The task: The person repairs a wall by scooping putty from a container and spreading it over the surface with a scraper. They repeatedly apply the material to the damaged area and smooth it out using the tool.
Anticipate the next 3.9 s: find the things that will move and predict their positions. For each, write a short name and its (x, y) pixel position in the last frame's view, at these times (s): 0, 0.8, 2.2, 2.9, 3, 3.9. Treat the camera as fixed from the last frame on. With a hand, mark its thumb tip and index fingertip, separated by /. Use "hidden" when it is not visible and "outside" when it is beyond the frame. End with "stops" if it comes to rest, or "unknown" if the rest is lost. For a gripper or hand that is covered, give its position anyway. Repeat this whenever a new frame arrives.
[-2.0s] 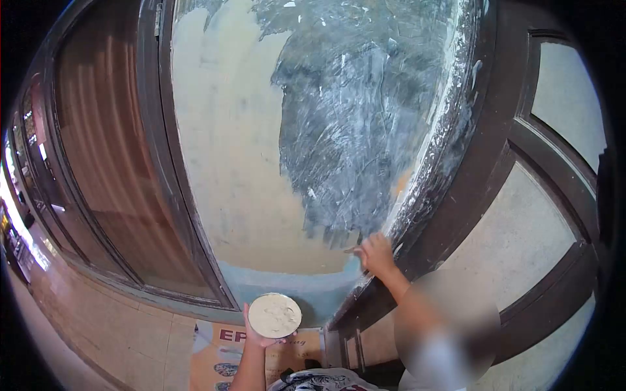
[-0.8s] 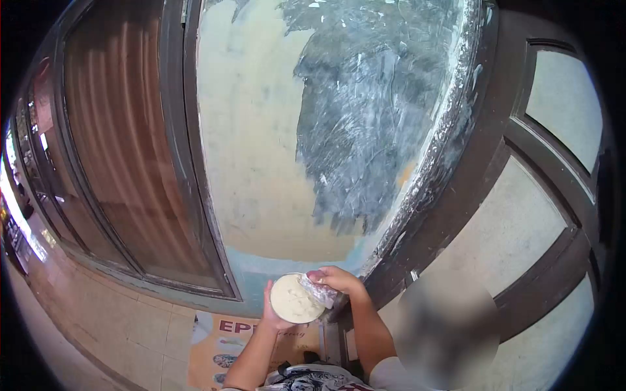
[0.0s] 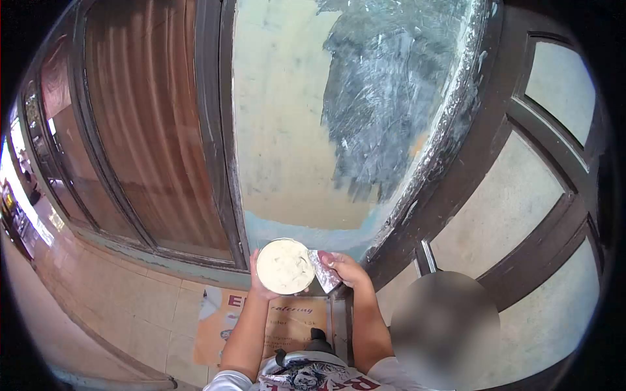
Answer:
round container of putty: (286, 267) (285, 252) (287, 256) (276, 258) (271, 258) (268, 254)
red-handled putty scraper: (325, 271) (324, 250) (326, 249) (377, 213) (378, 211) (376, 189)
left hand: (253, 249)/(286, 245) (254, 229)/(298, 236) (257, 233)/(299, 239) (242, 241)/(284, 239) (236, 242)/(279, 236) (232, 241)/(268, 234)
right hand: (322, 258)/(316, 258) (336, 261)/(323, 254) (335, 259)/(326, 251) (384, 213)/(385, 210) (382, 208)/(388, 205) (381, 186)/(386, 183)

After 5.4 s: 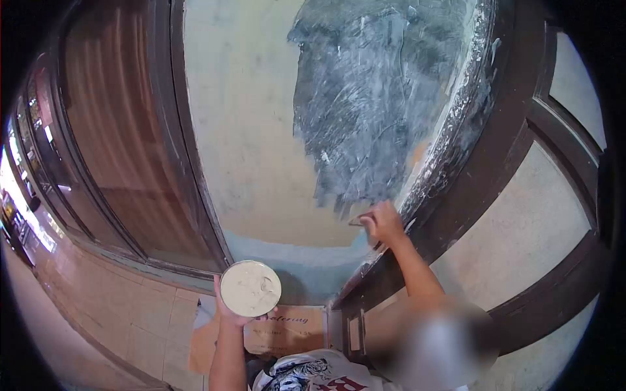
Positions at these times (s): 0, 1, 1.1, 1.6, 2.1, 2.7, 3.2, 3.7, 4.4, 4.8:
round container of putty: (250, 288) (245, 290) (243, 291) (245, 295) (247, 294) (250, 292) (248, 288) (247, 290) (239, 296) (240, 297)
red-handled putty scraper: (362, 219) (376, 193) (386, 184) (380, 202) (367, 226) (367, 214) (373, 192) (382, 186) (366, 226) (366, 227)
left hand: (214, 275)/(256, 266) (206, 278)/(248, 266) (206, 279)/(247, 270) (207, 282)/(248, 274) (209, 282)/(250, 270) (212, 279)/(254, 269) (211, 277)/(254, 267) (209, 278)/(251, 267) (202, 286)/(240, 273) (202, 286)/(242, 273)
right hand: (367, 213)/(374, 207) (376, 194)/(384, 192) (389, 184)/(398, 182) (385, 204)/(390, 201) (370, 225)/(375, 221) (370, 214)/(373, 211) (373, 200)/(378, 196) (388, 190)/(394, 185) (367, 227)/(370, 223) (372, 222)/(376, 218)

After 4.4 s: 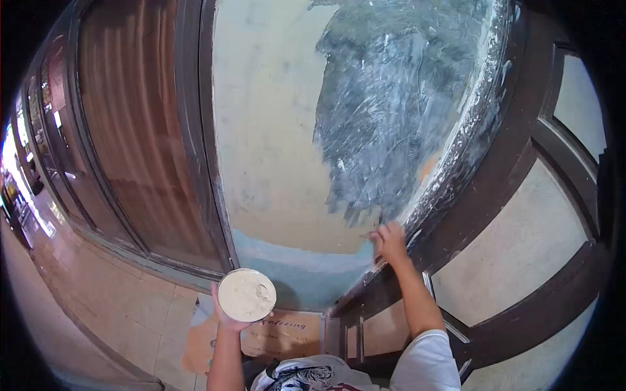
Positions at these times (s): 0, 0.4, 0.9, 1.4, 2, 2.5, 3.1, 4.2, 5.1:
round container of putty: (246, 295) (247, 296) (247, 295) (247, 295) (247, 296) (253, 302) (285, 294) (260, 298) (267, 305)
red-handled putty scraper: (374, 235) (374, 235) (376, 235) (376, 231) (386, 204) (394, 193) (316, 283) (307, 290) (312, 291)
left hand: (209, 283)/(249, 273) (209, 282)/(251, 272) (212, 282)/(252, 273) (212, 281)/(252, 274) (210, 284)/(249, 274) (217, 288)/(262, 282) (250, 273)/(293, 273) (221, 274)/(273, 275) (234, 275)/(284, 286)
right hand: (374, 235)/(378, 232) (380, 230)/(384, 227) (379, 234)/(382, 230) (378, 232)/(380, 227) (389, 209)/(390, 205) (395, 197)/(402, 193) (308, 270)/(303, 269) (327, 303)/(318, 293) (322, 311)/(300, 303)

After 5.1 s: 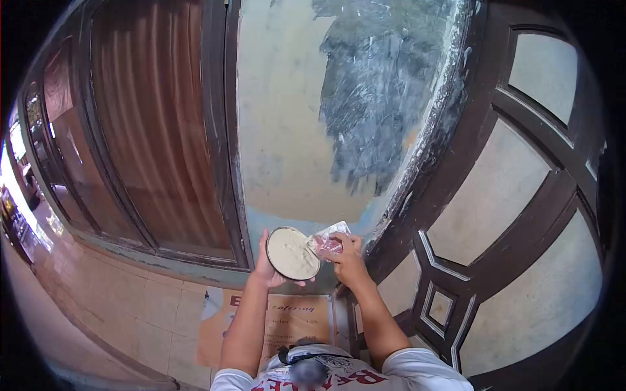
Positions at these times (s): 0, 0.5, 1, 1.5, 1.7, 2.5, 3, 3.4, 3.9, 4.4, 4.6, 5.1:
round container of putty: (292, 254) (298, 256) (306, 259) (297, 261) (301, 260) (300, 255) (292, 256) (289, 258) (292, 259) (291, 260) (289, 260) (284, 264)
red-handled putty scraper: (329, 240) (331, 242) (332, 240) (370, 203) (367, 198) (358, 199) (364, 174) (367, 174) (378, 167) (375, 173) (361, 195) (366, 178)
left hand: (263, 228)/(305, 236) (269, 229)/(311, 240) (278, 231)/(319, 243) (266, 242)/(305, 243) (268, 243)/(306, 242) (266, 243)/(303, 235) (260, 244)/(293, 237) (258, 247)/(291, 239) (259, 246)/(293, 238) (258, 248)/(295, 240) (255, 249)/(290, 239) (250, 255)/(284, 246)
right hand: (339, 259)/(319, 252) (338, 261)/(320, 255) (341, 257)/(326, 249) (377, 206)/(376, 203) (372, 194)/(374, 192) (362, 196)/(365, 192) (369, 176)/(373, 173) (373, 181)/(375, 176) (383, 170)/(387, 169) (382, 174)/(384, 172) (365, 196)/(367, 192) (371, 180)/(373, 177)

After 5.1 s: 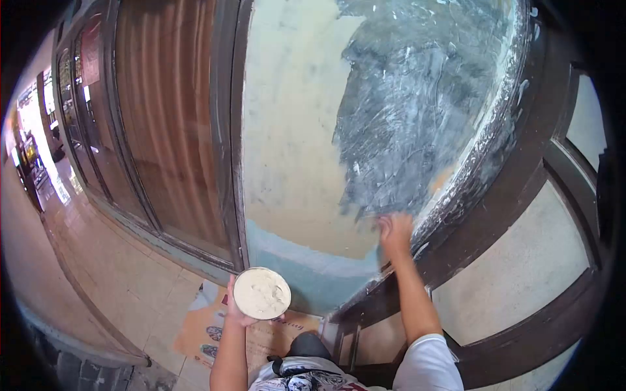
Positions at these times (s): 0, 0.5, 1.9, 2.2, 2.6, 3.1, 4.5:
round container of putty: (262, 293) (260, 293) (257, 286) (292, 276) (297, 277) (281, 262) (291, 279)
red-handled putty scraper: (379, 218) (399, 212) (414, 185) (347, 251) (355, 236) (328, 214) (340, 209)
left hand: (229, 275)/(268, 274) (229, 276)/(268, 275) (220, 269)/(266, 264) (252, 252)/(299, 248) (255, 249)/(310, 248) (228, 235)/(295, 229) (242, 244)/(300, 241)
right hand: (383, 221)/(387, 218) (401, 221)/(405, 217) (421, 189)/(427, 182) (345, 239)/(342, 230) (360, 226)/(362, 218) (339, 249)/(325, 238) (358, 235)/(340, 223)

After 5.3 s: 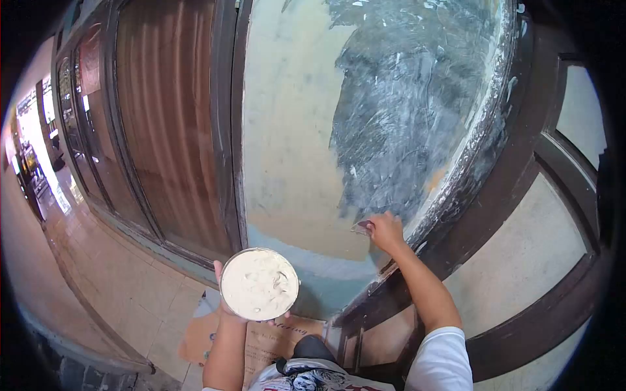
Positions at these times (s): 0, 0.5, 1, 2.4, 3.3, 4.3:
round container of putty: (259, 283) (256, 282) (254, 283) (247, 289) stops
red-handled putty scraper: (365, 226) (362, 226) (360, 237) (371, 207) (380, 206) (369, 236)
left hand: (215, 260)/(268, 256) (211, 261)/(265, 255) (210, 262)/(262, 254) (203, 268)/(258, 262) (201, 273)/(247, 262) (203, 270)/(255, 264)
right hand: (369, 227)/(370, 225) (370, 225)/(370, 222) (366, 236)/(367, 232) (376, 216)/(376, 211) (387, 210)/(388, 205) (380, 238)/(379, 234)

